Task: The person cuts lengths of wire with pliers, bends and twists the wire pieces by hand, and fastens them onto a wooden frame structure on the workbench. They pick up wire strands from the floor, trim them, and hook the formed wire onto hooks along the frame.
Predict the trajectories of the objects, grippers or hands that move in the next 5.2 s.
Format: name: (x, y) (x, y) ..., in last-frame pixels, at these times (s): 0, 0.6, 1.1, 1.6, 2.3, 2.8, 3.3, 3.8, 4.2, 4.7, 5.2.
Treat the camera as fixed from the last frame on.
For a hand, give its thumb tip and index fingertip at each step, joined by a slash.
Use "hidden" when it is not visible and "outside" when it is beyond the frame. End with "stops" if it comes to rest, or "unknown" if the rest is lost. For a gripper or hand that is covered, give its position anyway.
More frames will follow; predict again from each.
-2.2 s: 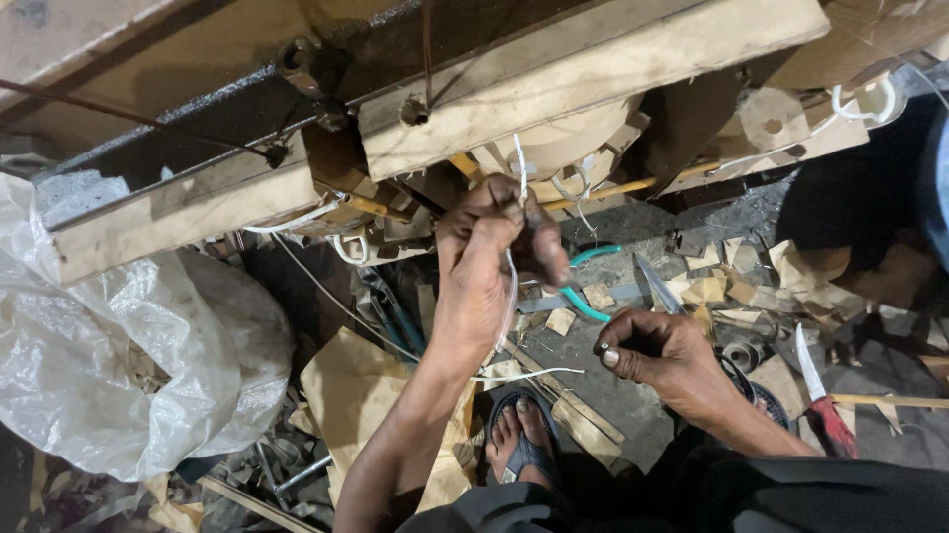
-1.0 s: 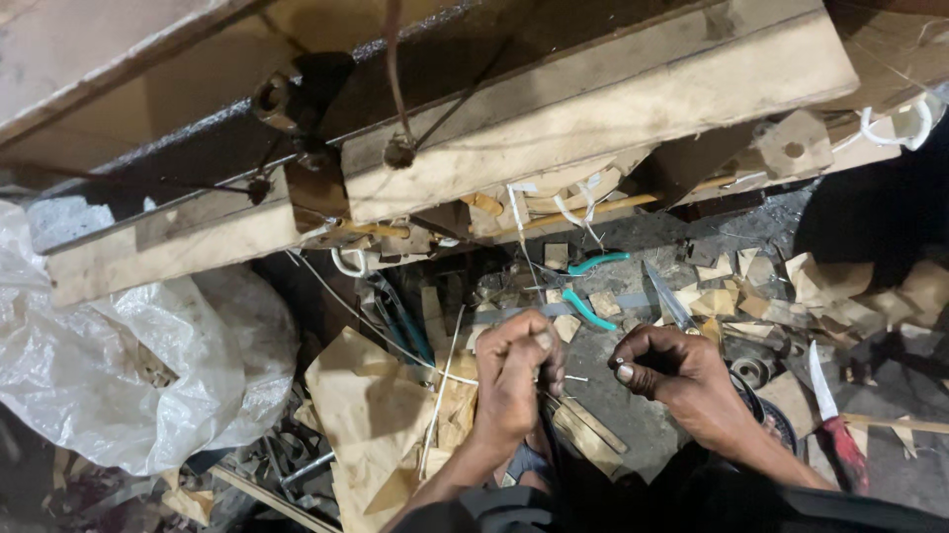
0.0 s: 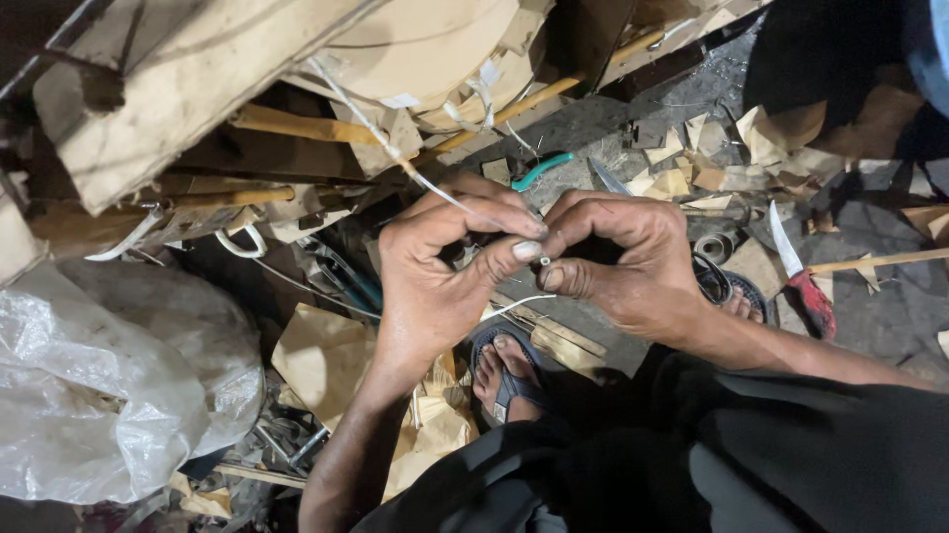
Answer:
thin silvery lead wire: (460, 204) (454, 184) (458, 164) (480, 116) (512, 146) (495, 180) (523, 201) (504, 180) (475, 186) (420, 236) (389, 196)
short white insulating sleeve: (544, 262) (519, 229) (496, 194) (531, 226) (517, 220) (507, 215) (494, 155) (467, 103) (431, 109) hidden hidden
left hand: (543, 248)/(531, 225) (481, 229)/(476, 169) (409, 181)/(424, 162) (476, 117)/(478, 106) (522, 144)/(513, 159) (497, 230)/(511, 207) (543, 225)/(537, 233) (543, 242)/(521, 239) (508, 292)/(485, 287) (398, 339)/(368, 347) (296, 180)/(222, 86)
right hand: (539, 286)/(544, 264) (517, 254)/(521, 221) (497, 218)/(510, 192) (493, 188)/(504, 165) (539, 195)/(553, 161) (482, 175)/(500, 118) (469, 115)/(493, 72) (452, 75)/(461, 35) (456, 126)/(442, 98) (488, 82)/(423, 108) (368, 51)/(405, 53)

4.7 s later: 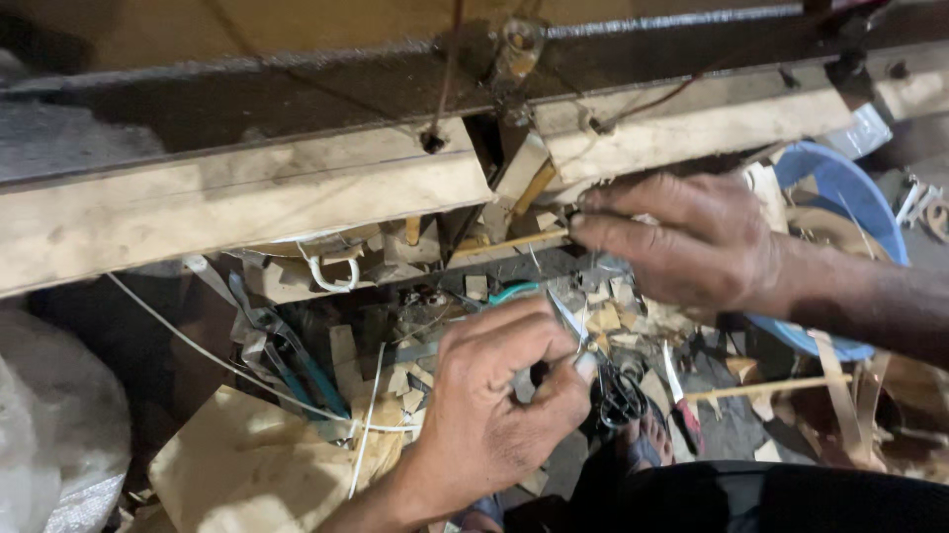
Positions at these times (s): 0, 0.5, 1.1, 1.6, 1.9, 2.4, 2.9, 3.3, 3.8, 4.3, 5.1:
thin silvery lead wire: (581, 296) (561, 264) (537, 227) (554, 231) (563, 234) (579, 237) (541, 234) (507, 230) (536, 224) hidden hidden
left hand: (569, 369)/(549, 371) (546, 232)/(511, 162) (497, 233)/(497, 214) (459, 242)/(457, 213) (457, 224)/(448, 212) (515, 248)/(507, 212) (491, 233)/(480, 194) (510, 271)/(495, 252) (488, 232)/(476, 222) (453, 229)/(439, 234) (477, 232)/(472, 195)
right hand: (622, 216)/(584, 218) (571, 177)/(588, 185) (539, 192)/(561, 192) (530, 204)/(550, 175) (521, 203)/(538, 188) (533, 180)/(569, 196) (514, 205)/(545, 182) (508, 228)/(545, 202) (522, 187)/(544, 197) (512, 202)/(536, 182) (548, 182)/(587, 200)

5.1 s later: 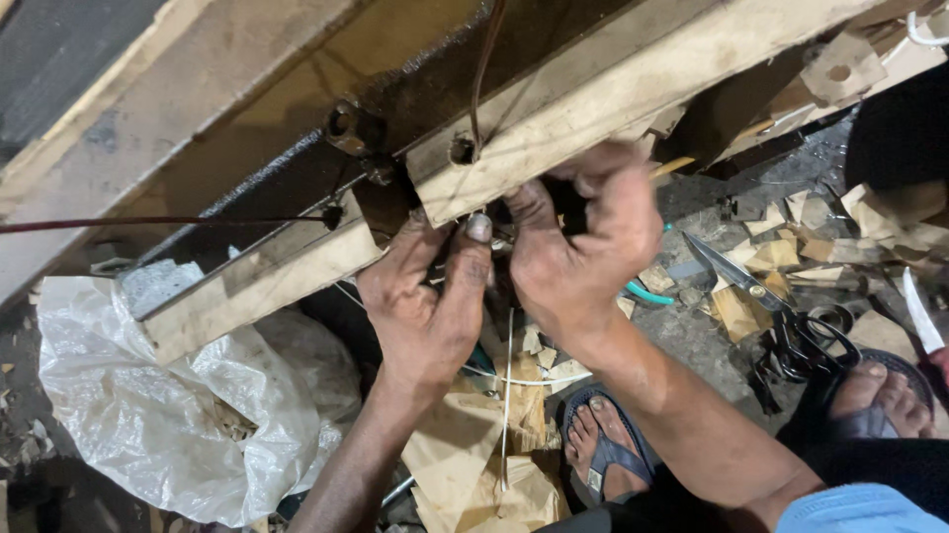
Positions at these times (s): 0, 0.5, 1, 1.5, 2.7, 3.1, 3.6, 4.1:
left hand: (475, 234)/(465, 197) (458, 225)/(448, 204) (459, 219)/(444, 197) (469, 216)/(442, 210) (475, 241)/(468, 208) (462, 223)/(451, 226) (506, 269)/(491, 246) (471, 241)/(459, 201)
right hand: (513, 172)/(563, 178) (500, 222)/(497, 196) (503, 193)/(531, 168) (491, 195)/(519, 176) (491, 207)/(508, 183) (500, 205)/(503, 184) (503, 206)/(508, 202) (501, 173)/(540, 156)

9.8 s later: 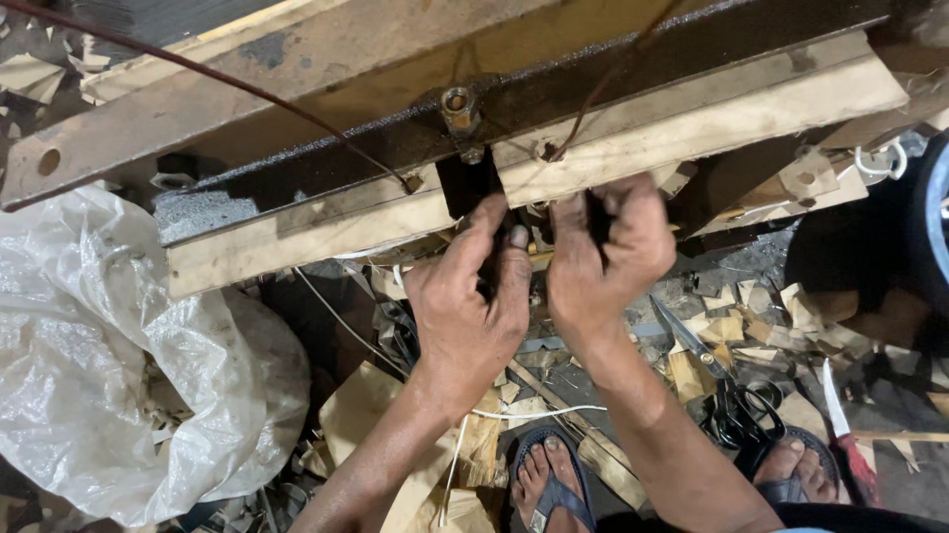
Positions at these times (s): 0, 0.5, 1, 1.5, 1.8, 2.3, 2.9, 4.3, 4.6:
left hand: (510, 241)/(501, 200) (546, 275)/(561, 235) (502, 322)/(506, 285) (516, 380)/(519, 352) (502, 384)/(506, 357) (452, 289)/(436, 272) (506, 280)/(501, 268) (537, 253)/(536, 230) (505, 330)/(493, 311)
right hand: (566, 187)/(574, 211) (562, 206)/(573, 203) (550, 180)/(580, 208) (520, 201)/(557, 207) (546, 182)/(563, 202) (587, 177)/(595, 209) (621, 207)/(626, 223) unknown

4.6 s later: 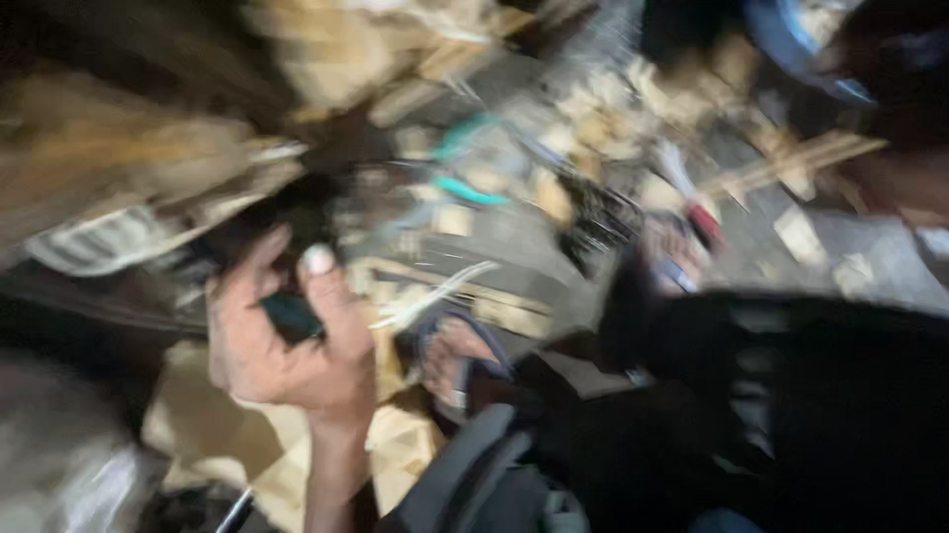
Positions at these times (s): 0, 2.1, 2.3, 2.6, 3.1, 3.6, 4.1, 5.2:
teal-handled pliers: (451, 166) (451, 166) (451, 166) (451, 166) (451, 166) (451, 166) (451, 166) (657, 238)
long copper wire: hidden outside (117, 398) (582, 214) (613, 240) (587, 179) (647, 239) (639, 177)
left hand: (324, 241)/(288, 221) outside (158, 359)/(125, 324) (594, 255)/(587, 219) (584, 254)/(596, 246) (617, 182)/(615, 179) (659, 253)/(661, 241) (623, 191)/(625, 185)
right hand: (844, 93)/(830, 76) (642, 190)/(636, 183) (626, 200)/(619, 192) (620, 233)/(602, 217) (663, 245)/(659, 236) (726, 249)/(736, 214) (542, 216)/(522, 177) (671, 267)/(639, 220)

